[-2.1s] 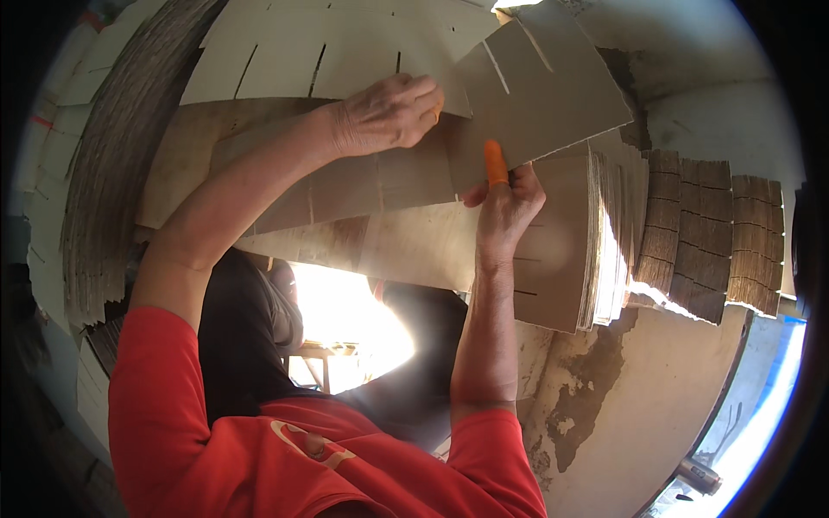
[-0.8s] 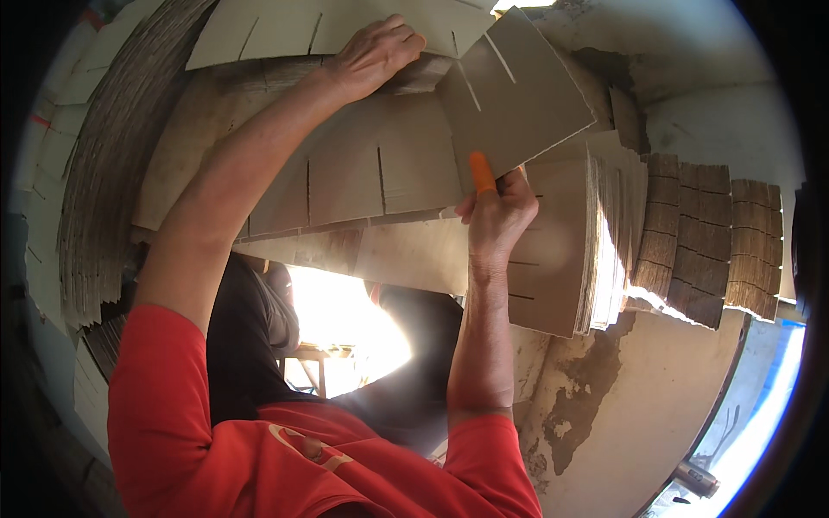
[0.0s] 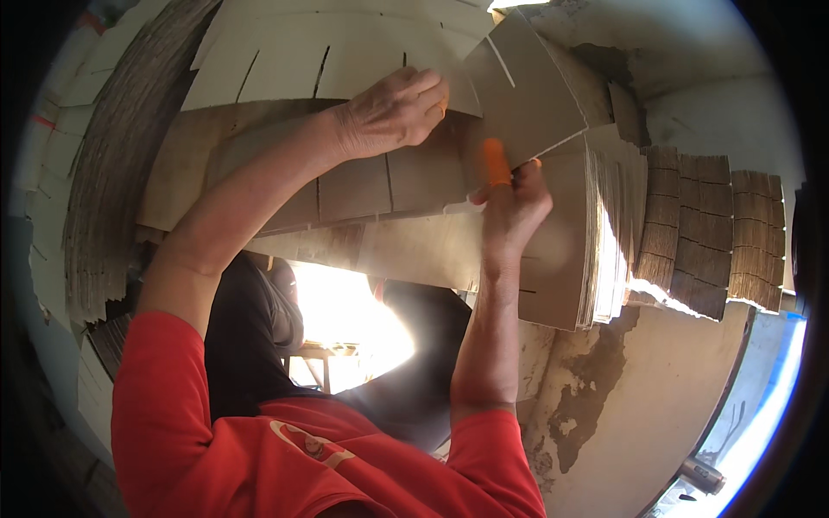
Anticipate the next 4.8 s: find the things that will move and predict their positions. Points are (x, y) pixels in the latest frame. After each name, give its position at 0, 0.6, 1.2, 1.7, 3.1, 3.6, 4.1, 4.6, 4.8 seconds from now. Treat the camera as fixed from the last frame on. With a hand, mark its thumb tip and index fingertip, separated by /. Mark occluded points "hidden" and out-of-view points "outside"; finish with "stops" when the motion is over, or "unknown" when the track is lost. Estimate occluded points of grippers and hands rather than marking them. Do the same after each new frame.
short slotted cardboard sheet: (521, 101) (521, 106) (506, 100) (512, 104) (472, 257) (476, 263) (472, 257) (465, 272) (463, 281)
long slotted cardboard strip: (356, 221) (370, 218) (368, 218) (366, 214) (359, 208) (359, 214) (358, 211) (348, 217) (344, 208)
long slotted cardboard strip: (356, 185) hidden hidden (359, 209) (361, 169) (358, 166) (349, 163) (341, 163) (344, 172)
long slotted cardboard strip: (339, 62) (370, 158) (362, 154) (360, 175) (351, 134) (352, 127) (337, 123) (314, 117) (332, 118)
long slotted cardboard strip: hidden (330, 27) (328, 23) (337, 49) (324, 103) (331, 103) (310, 101) (291, 102) (293, 105)
short slotted cardboard sheet: (554, 253) (554, 253) (554, 253) (554, 253) (549, 239) (561, 223) (640, 178) (498, 159) (477, 164)
left hand: (417, 115)/(429, 106) (419, 66)/(420, 36) (406, 36)/(423, 23) (416, 93)/(437, 74) (319, 205)/(327, 165) (313, 203)/(317, 191) (316, 204)/(315, 188) (319, 214)/(317, 201) (319, 191)/(317, 176)
right hand: (496, 159)/(493, 161) (506, 153)/(507, 180) (493, 152)/(496, 184) (486, 163)/(542, 139) (570, 265)/(599, 257) (586, 250)/(594, 268) (671, 250)/(696, 227) (572, 200)/(604, 157) (552, 198)/(584, 155)

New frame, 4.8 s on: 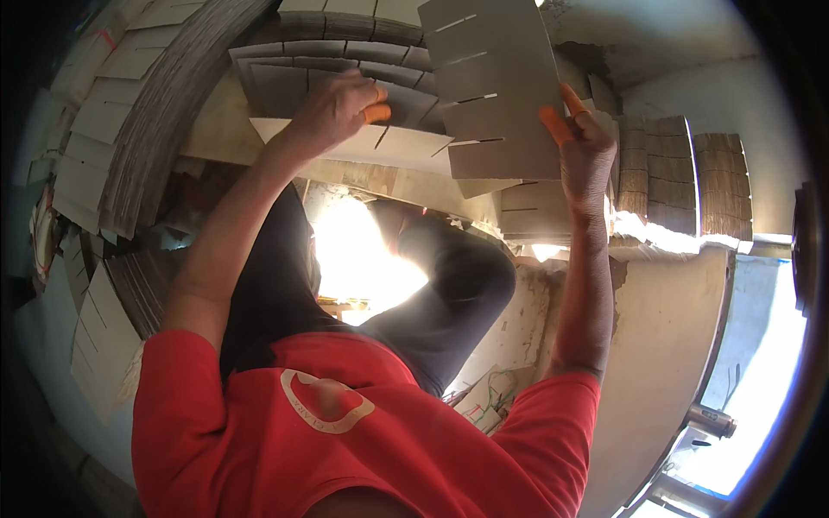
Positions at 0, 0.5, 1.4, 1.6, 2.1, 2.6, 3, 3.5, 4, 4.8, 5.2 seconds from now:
short slotted cardboard sheet: (484, 188) (487, 188) (485, 187) (488, 184) (490, 166) stops
long slotted cardboard strip: (389, 146) (389, 146) (389, 146) (389, 146) (389, 146) (389, 146) (389, 146) (389, 146) (369, 144) stops
long slotted cardboard strip: (367, 52) (367, 52) (375, 50) (378, 52) (317, 34) stops
short slotted cardboard sheet: (499, 88) (487, 90) (451, 89) (445, 91) (442, 153) stops
short slotted cardboard sheet: (534, 210) (534, 210) (534, 210) (534, 210) (534, 210) (548, 179) (552, 155) (590, 79) (432, 60) (399, 52) (400, 57)
left hand: (380, 113)/(379, 102) (365, 98)/(361, 96) (362, 42)/(359, 38) (360, 40)/(359, 38) (357, 34)/(367, 14) (317, 97)/(321, 70) (326, 109)/(327, 85) (335, 128)/(336, 100) (345, 130)/(345, 120) (350, 124)/(349, 117) (351, 126)/(351, 119)
right hand: (545, 112)/(562, 87) (536, 113)/(547, 88) (492, 129)/(495, 100) (481, 125)/(480, 86) (473, 121)/(464, 114) (565, 197)/(583, 201) (590, 178)/(587, 195) (608, 145)/(624, 138) (487, 97)/(518, 56) (455, 79)/(475, 34) (455, 88)/(471, 44)

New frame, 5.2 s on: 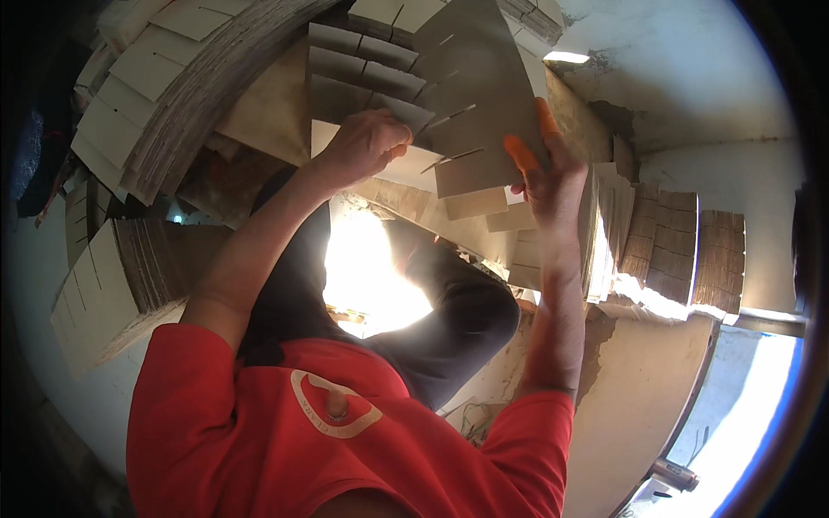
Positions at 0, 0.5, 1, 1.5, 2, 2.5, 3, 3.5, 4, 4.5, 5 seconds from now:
long slotted cardboard strip: (412, 168) (409, 165) (405, 157) (414, 161) (404, 156) (404, 156) (371, 153) (375, 156) (372, 157) (360, 153) (355, 154)
short slotted cardboard sheet: (477, 104) (446, 99) (443, 100) (435, 175) (431, 182) (431, 182) (431, 182) (431, 182) (431, 182) (431, 182) (420, 167)
short slotted cardboard sheet: (525, 259) (525, 259) (525, 259) (525, 259) (558, 232) (647, 174) (437, 80) (420, 72) (400, 78) (367, 61) (361, 75)
left hand: (401, 150)/(403, 143) (406, 146)/(407, 139) (405, 143)/(407, 137) (400, 149)/(407, 136) (347, 134)/(356, 102) (343, 135)/(352, 107) (348, 135)/(347, 127) (352, 132)/(351, 126) (353, 131)/(353, 125) (355, 130)/(357, 123) (356, 125)/(357, 119)
right hand: (512, 142)/(534, 104) (467, 137)/(483, 97) (470, 145)/(478, 117) (458, 169)/(476, 136) (564, 253)/(591, 252) (639, 223)/(649, 225) (495, 101)/(522, 63) (491, 82)/(512, 43) (472, 86)/(489, 47) (402, 109)/(406, 61) (404, 125)/(407, 67)

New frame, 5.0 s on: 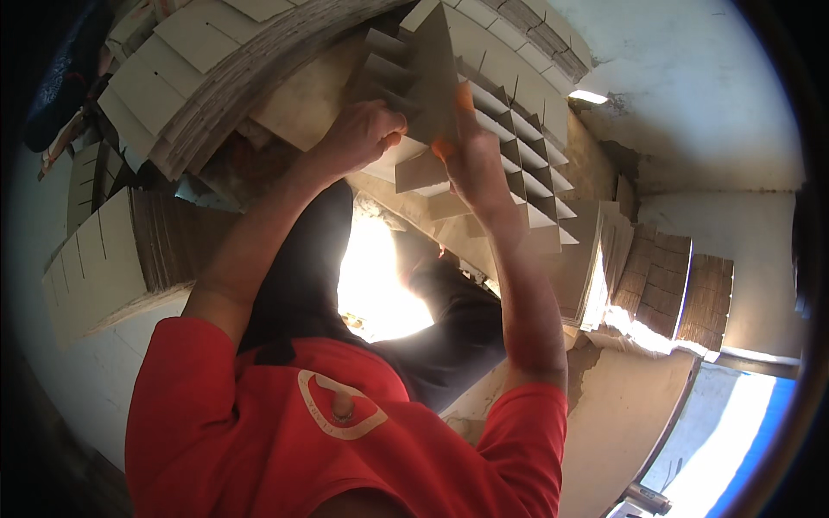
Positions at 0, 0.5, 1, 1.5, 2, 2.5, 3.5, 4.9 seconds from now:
short slotted cardboard sheet: (532, 241) (532, 241) (510, 217) hidden hidden hidden hidden hidden
long slotted cardboard strip: (389, 164) (391, 161) (401, 141) (477, 135) outside outside hidden hidden
short slotted cardboard sheet: (447, 206) (462, 195) (474, 187) hidden hidden hidden hidden hidden
short slotted cardboard sheet: (449, 186) (441, 171) (432, 158) hidden hidden hidden hidden hidden
short slotted cardboard sheet: (431, 97) (416, 158) hidden hidden hidden hidden hidden hidden
short slotted cardboard sheet: (574, 265) (574, 265) (574, 265) (574, 265) (574, 265) (569, 262) (642, 170) (608, 171)
long slotted cardboard strip: hidden hidden hidden (495, 68) (495, 68) (495, 68) (489, 55) (474, 90)
left hand: (398, 137)/(399, 132) (395, 143)/(399, 131) (410, 114)/(449, 70) (436, 95)/(432, 89) outside (250, 27)/(231, 30) (506, 104)/(514, 82) (494, 130)/(512, 126)
right hand: (446, 146)/(459, 92) (414, 155)/(440, 109) (503, 141)/(521, 140) (497, 183)/(510, 176) (575, 261)/(596, 252) (578, 274)/(587, 275) (595, 202)/(594, 205) (564, 202)/(560, 201)

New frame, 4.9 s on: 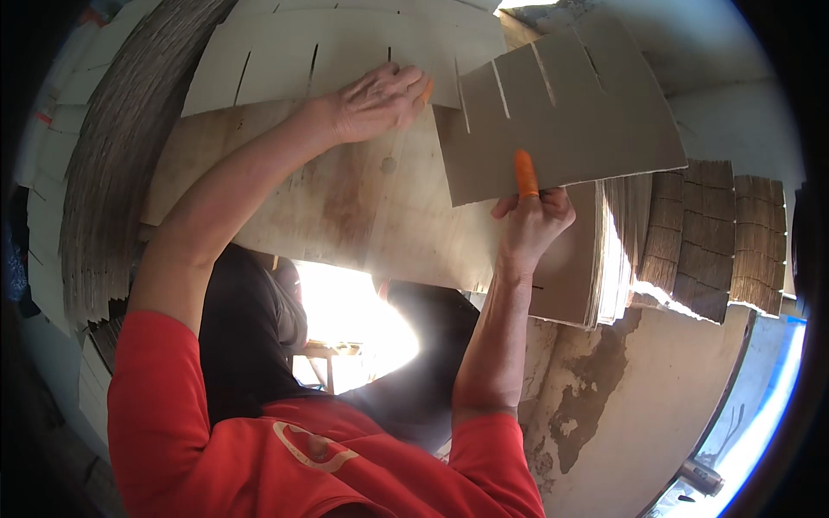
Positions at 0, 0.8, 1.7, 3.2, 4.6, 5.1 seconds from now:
short slotted cardboard sheet: (557, 114) (537, 103) (537, 106) (530, 117) stops
long slotted cardboard strip: (337, 62) (294, 149) (350, 169) hidden (350, 224) (360, 224)
long slotted cardboard strip: hidden (357, 23) (341, 30) (338, 150) (354, 174) (353, 188)
long slotted cardboard strip: hidden hidden hidden (357, 30) (340, 47) (336, 59)
left hand: (393, 98)/(416, 80) (421, 139)/(422, 104) (403, 61)/(410, 56) (405, 204)/(421, 182) (420, 90)/(433, 79) (415, 111)/(430, 99)
right hand: (524, 168)/(515, 169) (490, 163)/(478, 169) (491, 158)/(481, 169) (503, 160)/(498, 165) (499, 163)/(493, 164) (513, 156)/(515, 176)

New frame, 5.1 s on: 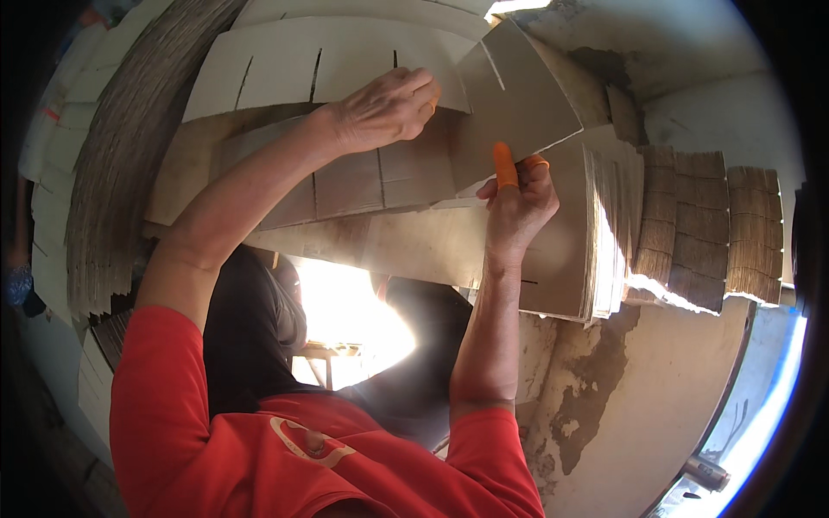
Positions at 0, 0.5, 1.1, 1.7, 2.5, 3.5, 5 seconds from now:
short slotted cardboard sheet: (516, 106) (520, 107) (523, 106) (510, 103) (518, 93) (473, 384) (487, 263)
long slotted cardboard strip: (356, 218) (361, 213) (367, 207) (362, 210) hidden (207, 277) (378, 210)
long slotted cardboard strip: (350, 181) hidden hidden hidden hidden (195, 242) (382, 170)
long slotted cardboard strip: (334, 62) (340, 121) (371, 143) (365, 152) (285, 176) (197, 223) (374, 138)
long slotted cardboard strip: hidden (361, 30) (344, 30) (342, 26) (302, 71) (199, 200) (355, 124)
left hand: (410, 112)/(423, 99) (417, 188)/(426, 174) (399, 58)/(406, 54) (420, 48)/(437, 36) (415, 142)/(440, 119) (328, 456)/(426, 268) (342, 196)/(351, 177)
right hand: (503, 151)/(505, 171) (503, 156)/(503, 166) (507, 167)/(505, 172) (493, 162)/(495, 174) (485, 161)/(533, 128) (377, 298)/(291, 224) (575, 260)/(591, 255)

